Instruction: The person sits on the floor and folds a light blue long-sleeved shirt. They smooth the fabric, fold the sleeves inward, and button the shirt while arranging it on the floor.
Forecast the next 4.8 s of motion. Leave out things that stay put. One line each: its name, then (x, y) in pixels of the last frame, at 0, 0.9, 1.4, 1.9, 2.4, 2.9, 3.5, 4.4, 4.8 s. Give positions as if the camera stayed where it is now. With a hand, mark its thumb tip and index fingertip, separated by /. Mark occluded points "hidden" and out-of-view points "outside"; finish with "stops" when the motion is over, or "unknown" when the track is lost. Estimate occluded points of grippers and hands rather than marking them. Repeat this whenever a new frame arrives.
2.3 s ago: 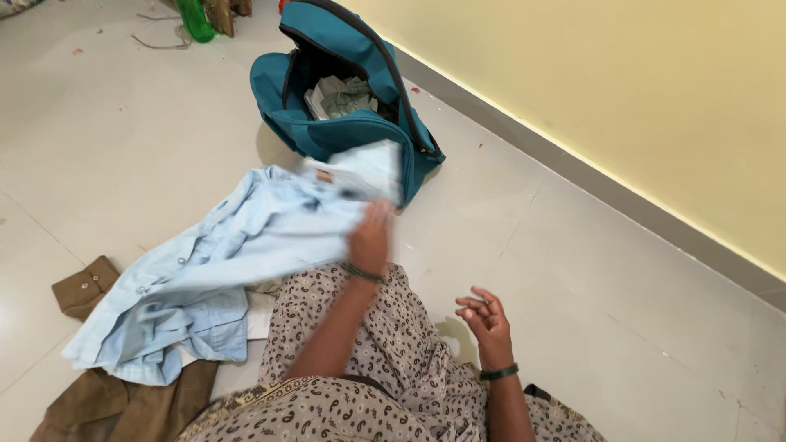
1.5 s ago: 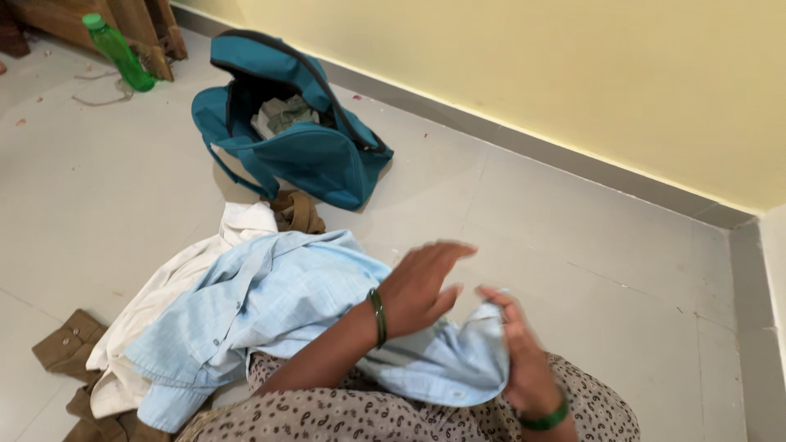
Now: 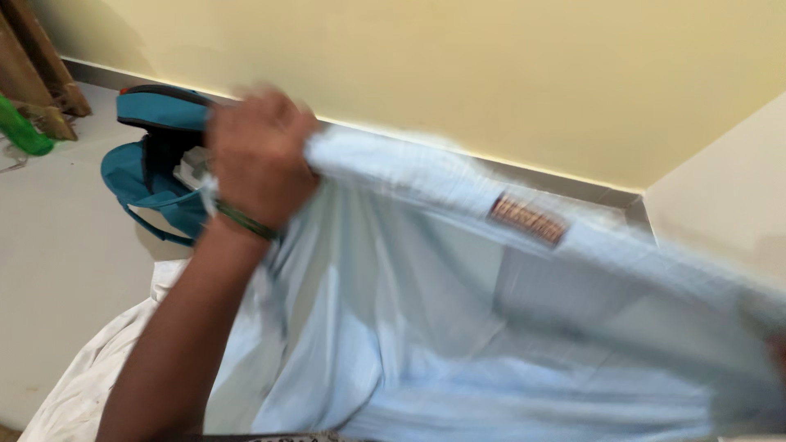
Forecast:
light blue long-sleeved shirt: (454, 307) (526, 268) (423, 212) (416, 209) (405, 215) (422, 222) (423, 226) (447, 260) (439, 267)
left hand: (302, 144)/(304, 133) (321, 133)/(323, 127) (380, 257)/(373, 231) (350, 298)/(344, 273) (346, 306)/(345, 279) (349, 295)/(341, 259) (349, 294)/(347, 261) (346, 263)/(346, 263) (337, 280)/(341, 280)

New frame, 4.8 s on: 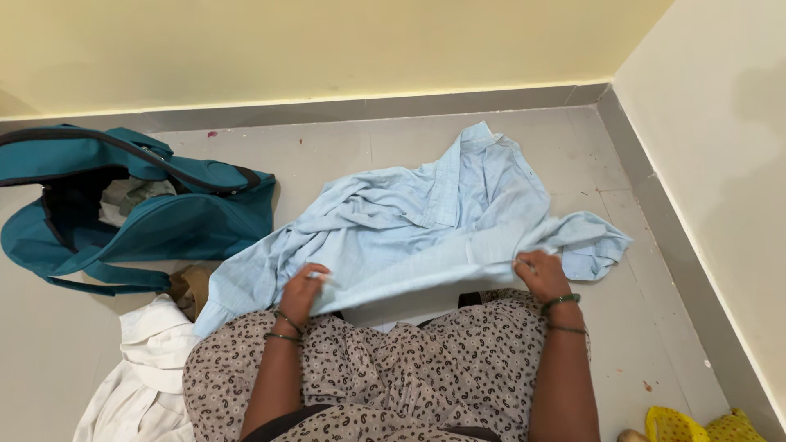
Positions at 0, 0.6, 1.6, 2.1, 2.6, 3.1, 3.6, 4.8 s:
light blue long-sleeved shirt: (424, 233) (414, 259) (422, 243) (419, 246) (423, 230) (399, 232) (417, 235) (417, 225)
left hand: (323, 285)/(328, 284) (373, 362)/(388, 313) (374, 358)/(377, 299) (375, 357)/(392, 329) (385, 346)/(398, 334) (382, 305)/(385, 290) (382, 319)/(372, 288) (371, 306)/(359, 287)
right hand: (514, 266)/(517, 268) (456, 263)/(459, 259) (381, 240)/(382, 213) (406, 208)/(418, 186) (346, 187)/(363, 167) (401, 152)/(400, 149) (439, 175)/(459, 162) (512, 287)/(510, 264)

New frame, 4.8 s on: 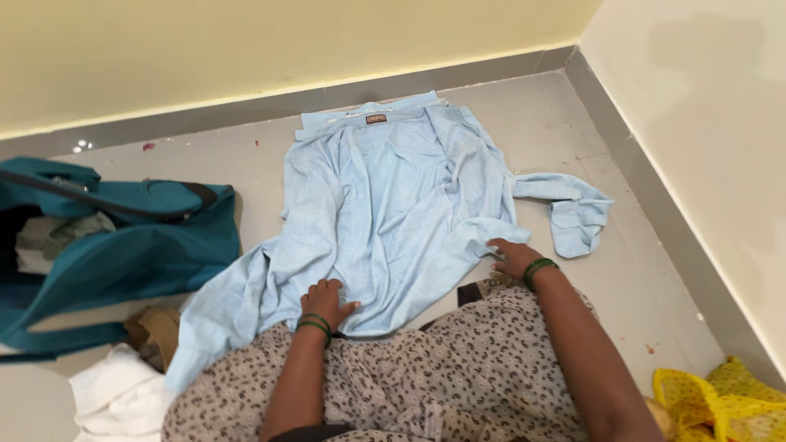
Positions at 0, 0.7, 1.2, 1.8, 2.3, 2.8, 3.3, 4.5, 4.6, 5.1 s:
light blue long-sleeved shirt: (393, 215) (393, 218) (401, 216) (401, 220) (403, 219) (402, 217) (408, 220) (410, 223) (408, 228) (407, 233)
left hand: (357, 308)/(340, 289) (353, 327)/(340, 321) (329, 320)/(321, 302) (340, 342)/(309, 309) (336, 315)/(300, 287) (319, 303)/(314, 294) (317, 328)/(318, 311) (307, 300)/(315, 300) (339, 317)/(334, 322) (362, 360)/(352, 352)
right hand: (495, 267)/(490, 243) (494, 282)/(504, 275) (480, 271)/(477, 256) (523, 264)/(526, 261) (494, 277)/(506, 233) (501, 253)/(506, 238) (497, 274)/(496, 274) (521, 286)/(508, 284) (519, 287)/(507, 287) (480, 307)/(474, 292)

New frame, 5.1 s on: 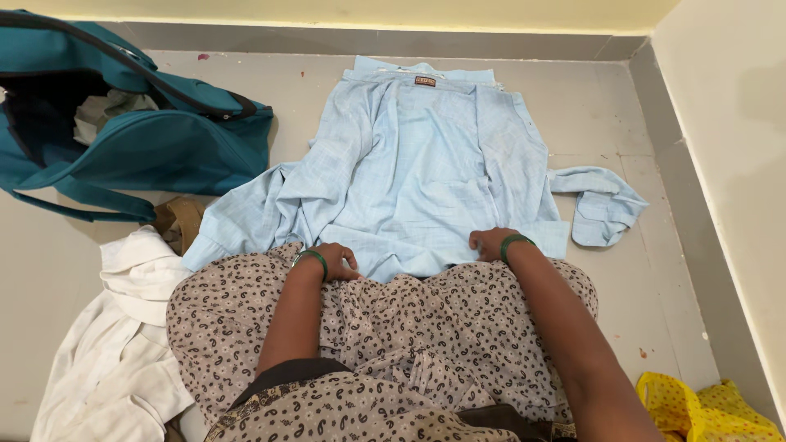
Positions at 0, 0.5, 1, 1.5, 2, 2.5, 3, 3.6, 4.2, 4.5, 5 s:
light blue long-sleeved shirt: (424, 176) (427, 173) (426, 179) (425, 185) (423, 178) (417, 170) (420, 162) stops
left hand: (357, 282)/(349, 274) (346, 264)/(354, 264) (362, 281)/(374, 279) (375, 270)/(373, 270) (358, 194)/(352, 172) (329, 172)/(310, 154) (415, 219)/(418, 192) (423, 248)/(433, 208) (422, 251)/(433, 212) (423, 250)/(433, 210) (421, 232)/(430, 202)
right hand: (480, 263)/(477, 250) (508, 235)/(497, 232) (487, 265)/(480, 267) (473, 259)/(471, 260) (479, 188)/(491, 164) (486, 175)/(507, 156) (454, 159)/(459, 140) (395, 99)/(406, 83) (446, 111)/(466, 99) (455, 103)/(479, 91) (473, 92)/(479, 89)

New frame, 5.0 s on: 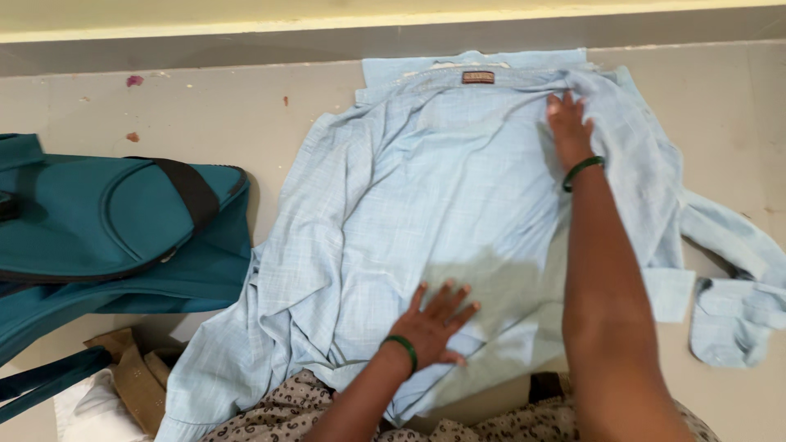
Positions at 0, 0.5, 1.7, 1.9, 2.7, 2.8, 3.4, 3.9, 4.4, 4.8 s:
light blue long-sleeved shirt: (454, 227) (472, 239) (476, 253) (474, 242) (471, 251) (471, 258) (468, 256) (472, 260) (480, 264) (482, 266)
left hand: (464, 361)/(474, 304) (417, 301)/(403, 293) (426, 401)/(408, 386) (423, 389)/(409, 378) (420, 396)/(410, 380) (413, 390)/(403, 361) (374, 381)/(326, 324) (374, 394)/(326, 334) (388, 386)/(379, 362) (392, 387)/(379, 373)
right hand: (547, 112)/(554, 95) (590, 349)/(583, 319) (580, 363)/(579, 346) (579, 352)/(579, 340) (574, 342)/(572, 334) (574, 326)/(568, 315) (560, 341)/(573, 282) (562, 342)/(582, 282) (561, 354)/(565, 309) (560, 352)/(563, 318)

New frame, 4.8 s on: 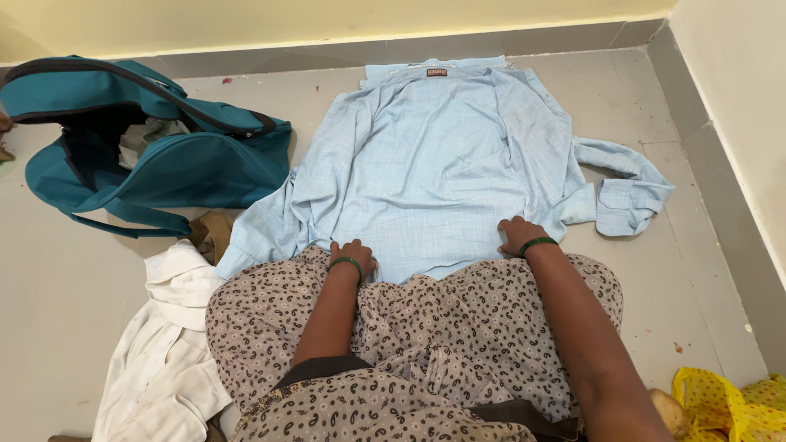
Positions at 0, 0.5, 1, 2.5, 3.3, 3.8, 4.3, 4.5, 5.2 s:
left hand: (375, 263)/(366, 261) (380, 265)/(370, 265) (359, 274)/(356, 270) (373, 257)/(345, 208) (371, 265)/(343, 210) (370, 268)/(344, 210) (377, 260)/(353, 208) (397, 262)/(388, 208) (401, 279)/(397, 221)
right hand: (501, 251)/(502, 229) (496, 256)/(494, 254) (497, 266)/(496, 266) (497, 252)/(510, 204) (498, 258)/(511, 206) (499, 259)/(511, 206) (499, 269)/(510, 211) (492, 251)/(504, 199) (350, 153)/(351, 129)

